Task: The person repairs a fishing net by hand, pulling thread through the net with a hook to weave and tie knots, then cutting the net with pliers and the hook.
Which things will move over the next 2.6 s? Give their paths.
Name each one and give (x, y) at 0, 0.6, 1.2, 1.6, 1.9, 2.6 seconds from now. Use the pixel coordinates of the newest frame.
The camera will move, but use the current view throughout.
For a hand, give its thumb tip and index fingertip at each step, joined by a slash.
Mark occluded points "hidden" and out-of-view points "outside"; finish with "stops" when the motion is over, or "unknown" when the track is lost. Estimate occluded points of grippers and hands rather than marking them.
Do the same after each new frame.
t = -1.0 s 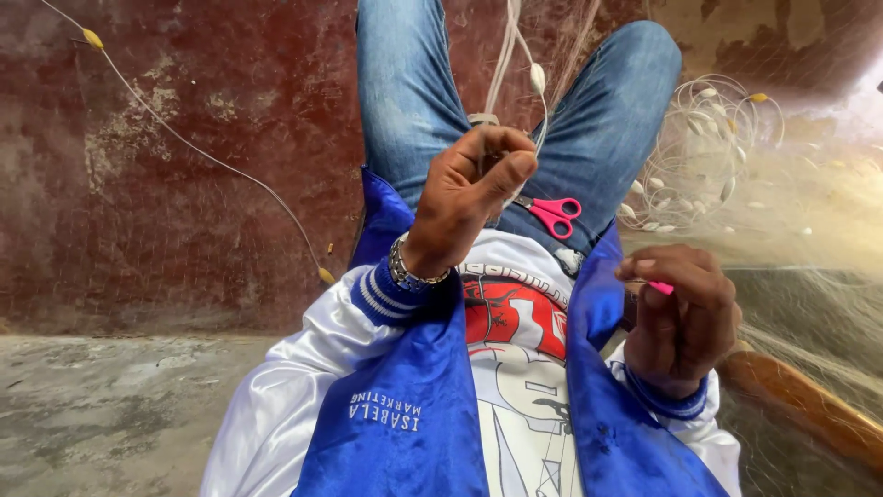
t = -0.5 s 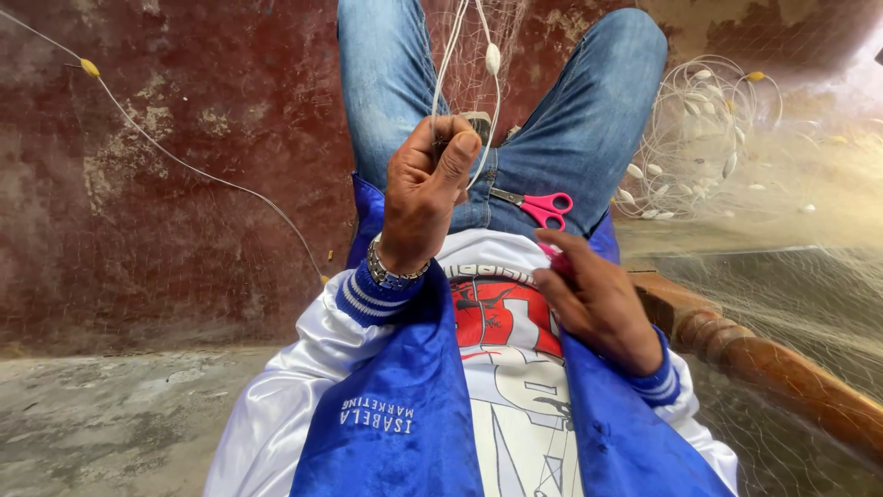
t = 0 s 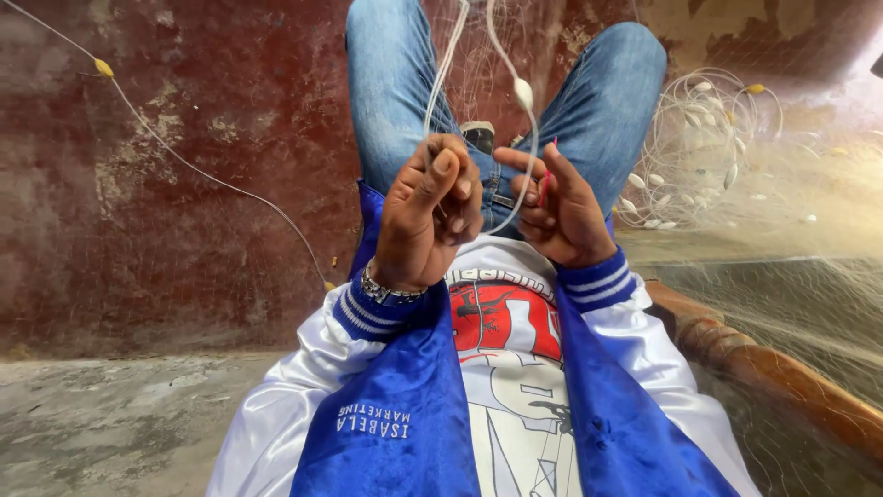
pink netting needle: (546, 177) (669, 235) (655, 232) (620, 224) (586, 209) (562, 121)
fishing net with white cord and floats: (524, 186) (587, 232) (571, 239) (550, 233) (529, 182) (491, 161)
left hand: (448, 154)/(465, 156) (470, 140)/(480, 135) (477, 148)/(492, 156) (423, 131)/(436, 166) (445, 170)/(431, 169) (431, 182)/(441, 159)
right hand: (552, 149)/(500, 150) (668, 224)/(663, 212) (644, 228)/(634, 219) (611, 222)/(596, 211) (577, 197)/(566, 189) (510, 119)/(496, 123)

